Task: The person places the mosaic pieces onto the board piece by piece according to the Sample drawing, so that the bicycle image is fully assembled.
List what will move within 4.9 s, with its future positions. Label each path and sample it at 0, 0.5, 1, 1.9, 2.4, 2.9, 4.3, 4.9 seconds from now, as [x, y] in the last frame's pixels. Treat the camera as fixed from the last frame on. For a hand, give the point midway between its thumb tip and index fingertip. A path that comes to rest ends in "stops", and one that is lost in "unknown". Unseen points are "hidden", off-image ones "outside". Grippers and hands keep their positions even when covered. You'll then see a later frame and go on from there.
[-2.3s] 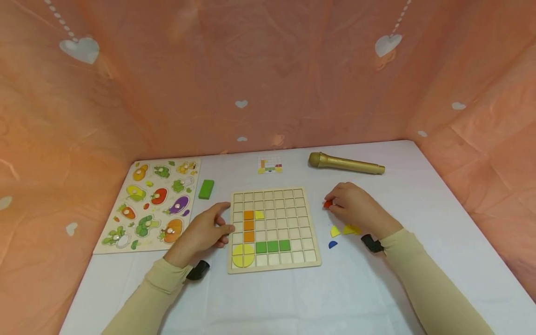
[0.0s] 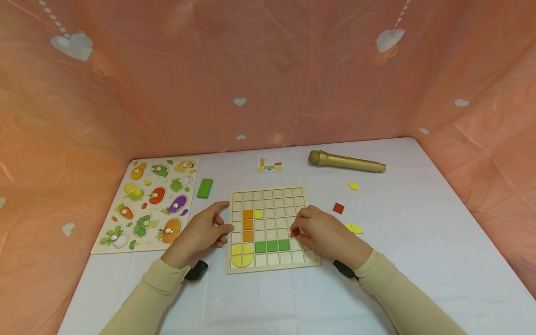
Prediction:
red square mosaic piece: [338, 208] [338, 208] [338, 207] [338, 206] [332, 207] [309, 225] [305, 230] [305, 231]
right hand: [292, 237] [307, 222] [331, 210] [332, 209] [326, 212] [306, 227] [300, 234] [301, 233]

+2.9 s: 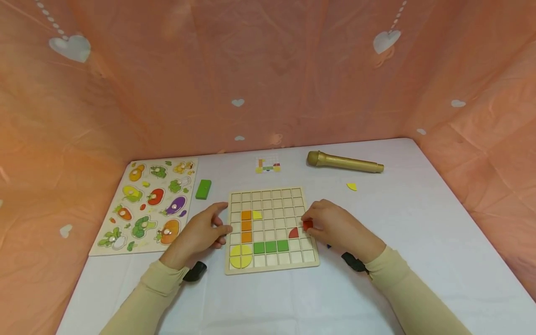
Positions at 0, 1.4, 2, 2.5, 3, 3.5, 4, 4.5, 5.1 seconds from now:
yellow quarter-circle mosaic piece: [347, 228] [347, 228] [347, 228] [347, 228] [347, 228] [347, 229] [347, 228] [338, 228] [298, 243]
right hand: [304, 228] [298, 234] [299, 234] [317, 218] [352, 221] [341, 230] [342, 230] [337, 230] [296, 244]

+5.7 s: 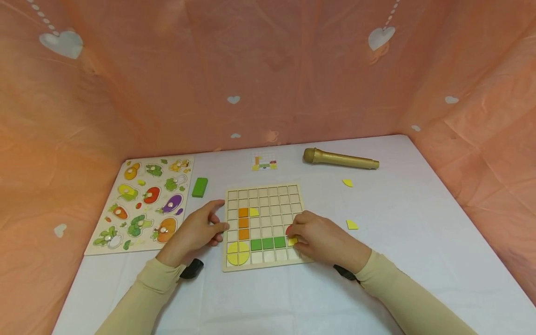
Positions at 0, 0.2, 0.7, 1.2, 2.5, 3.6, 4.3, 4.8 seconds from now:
yellow quarter-circle mosaic piece: [352, 225] [352, 225] [352, 225] hidden [351, 225] [309, 235] [302, 240] [302, 240]
right hand: [291, 243] [290, 243] [290, 243] [315, 237] [347, 226] [305, 238] [298, 240] [298, 241]

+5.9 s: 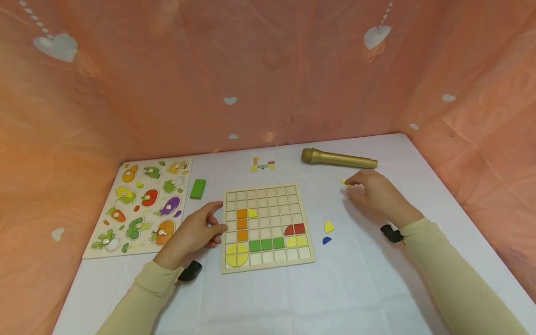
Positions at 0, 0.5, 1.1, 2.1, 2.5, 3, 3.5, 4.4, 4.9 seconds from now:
yellow quarter-circle mosaic piece: [344, 181] [346, 182] [342, 191] [293, 251] stops
right hand: [345, 189] [343, 183] [339, 193] [292, 254] [291, 256] [292, 256] [314, 244] [328, 239] [336, 224]

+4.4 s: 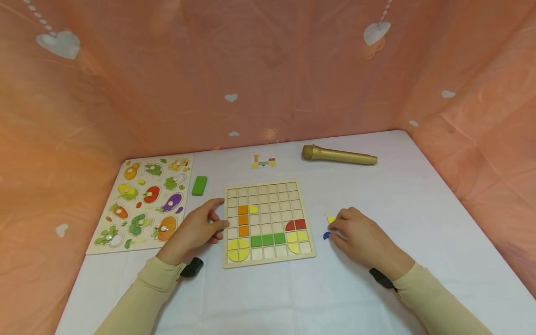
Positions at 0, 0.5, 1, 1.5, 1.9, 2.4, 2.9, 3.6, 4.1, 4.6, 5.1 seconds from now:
yellow quarter-circle mosaic piece: [331, 220] [333, 213] [333, 211] [324, 220] [309, 240] [305, 246] stops
right hand: [328, 234] [336, 219] [328, 214] [319, 223] [307, 242] [303, 248] [302, 247] [306, 244] [328, 239] [327, 241] [317, 237]

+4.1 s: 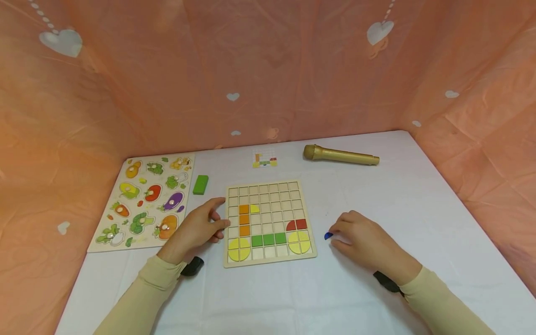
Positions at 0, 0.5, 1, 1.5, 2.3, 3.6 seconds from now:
blue semicircle mosaic piece: [328, 235] [325, 236] [321, 234] [321, 232] [302, 233] [268, 246]
right hand: [329, 239] [328, 241] [318, 237] [318, 235] [299, 236] [265, 249]

